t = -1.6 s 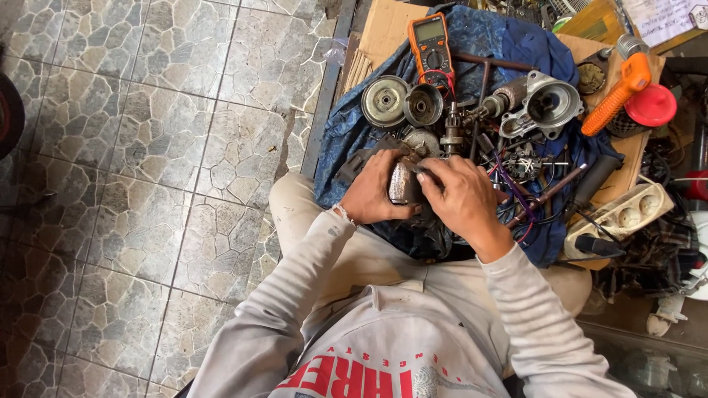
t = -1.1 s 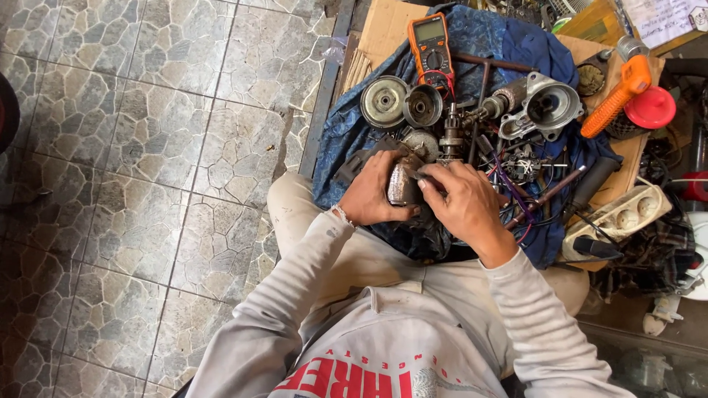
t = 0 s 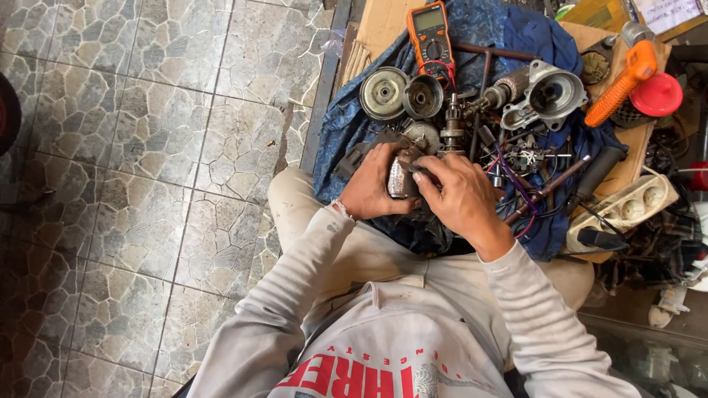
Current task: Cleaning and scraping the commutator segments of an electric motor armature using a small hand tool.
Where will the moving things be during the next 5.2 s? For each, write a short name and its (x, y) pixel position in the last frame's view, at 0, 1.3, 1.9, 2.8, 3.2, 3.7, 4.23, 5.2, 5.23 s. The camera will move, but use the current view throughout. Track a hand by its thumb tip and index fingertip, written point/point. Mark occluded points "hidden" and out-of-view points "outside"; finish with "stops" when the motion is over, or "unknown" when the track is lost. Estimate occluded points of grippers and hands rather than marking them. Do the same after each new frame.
red-handled scraping knife: hidden hidden (485, 194) (482, 165) (480, 178) (471, 161) (471, 157) (466, 167) (467, 169)
long thin purple tool: (513, 179) (483, 170) (465, 150) (499, 160) stops
right hand: (417, 178)/(418, 163) (475, 171)/(468, 166) (487, 157)/(482, 155) (478, 190)/(491, 164) (489, 189)/(485, 161) (419, 155)/(425, 147) (408, 152)/(424, 149) (408, 165)/(423, 162) (408, 166)/(423, 163)

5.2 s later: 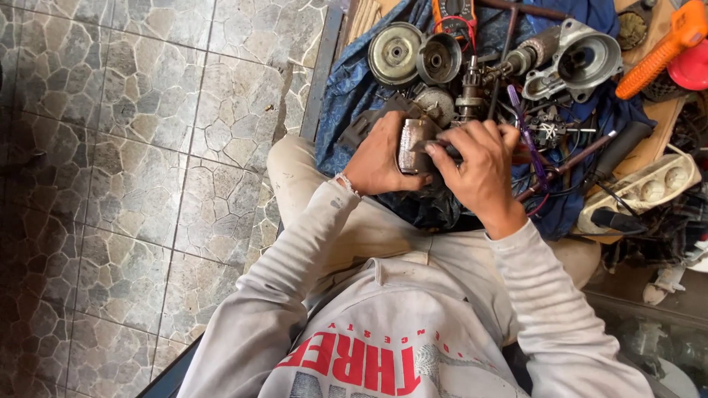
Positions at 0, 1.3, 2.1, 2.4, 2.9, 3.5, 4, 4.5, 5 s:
left hand: (434, 184)/(417, 116) (428, 182)/(411, 121) (408, 110)/(407, 131) (416, 109)/(407, 134) stops

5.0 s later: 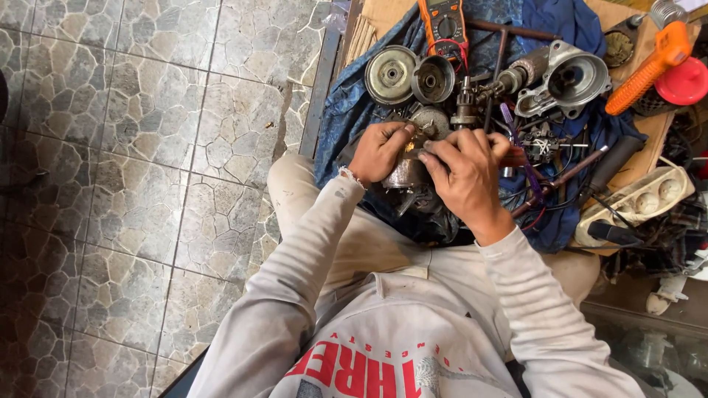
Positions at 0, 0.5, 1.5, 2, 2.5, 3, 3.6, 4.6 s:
red-handled scraping knife: (485, 156) (484, 164) (482, 167) (485, 161) (487, 173) stops
right hand: (418, 153)/(426, 149) (423, 164)/(428, 160) (425, 167)/(432, 162) (427, 154)/(434, 151) (430, 167)/(438, 164) (427, 157)/(435, 154) (423, 155)/(432, 152) (423, 161)/(432, 158)

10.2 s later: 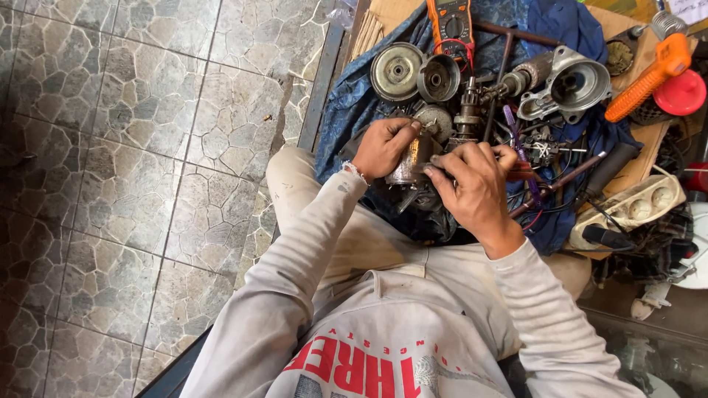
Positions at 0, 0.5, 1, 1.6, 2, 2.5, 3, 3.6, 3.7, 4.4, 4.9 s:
red-handled scraping knife: (488, 169) (486, 168) (485, 159) (484, 156) (485, 163) (481, 175) (482, 186) (478, 183) (479, 183) (483, 174) (484, 181)

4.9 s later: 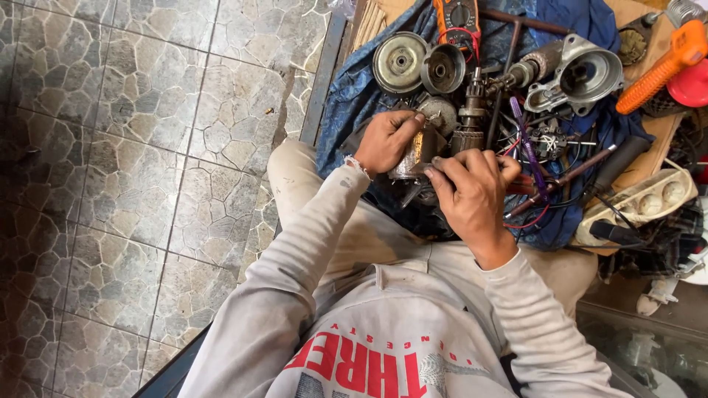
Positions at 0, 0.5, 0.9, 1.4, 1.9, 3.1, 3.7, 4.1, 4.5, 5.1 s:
red-handled scraping knife: (489, 177) (488, 169) (491, 168) (495, 154) (494, 156) (485, 183) (485, 177) (486, 178) (485, 179) (488, 173)

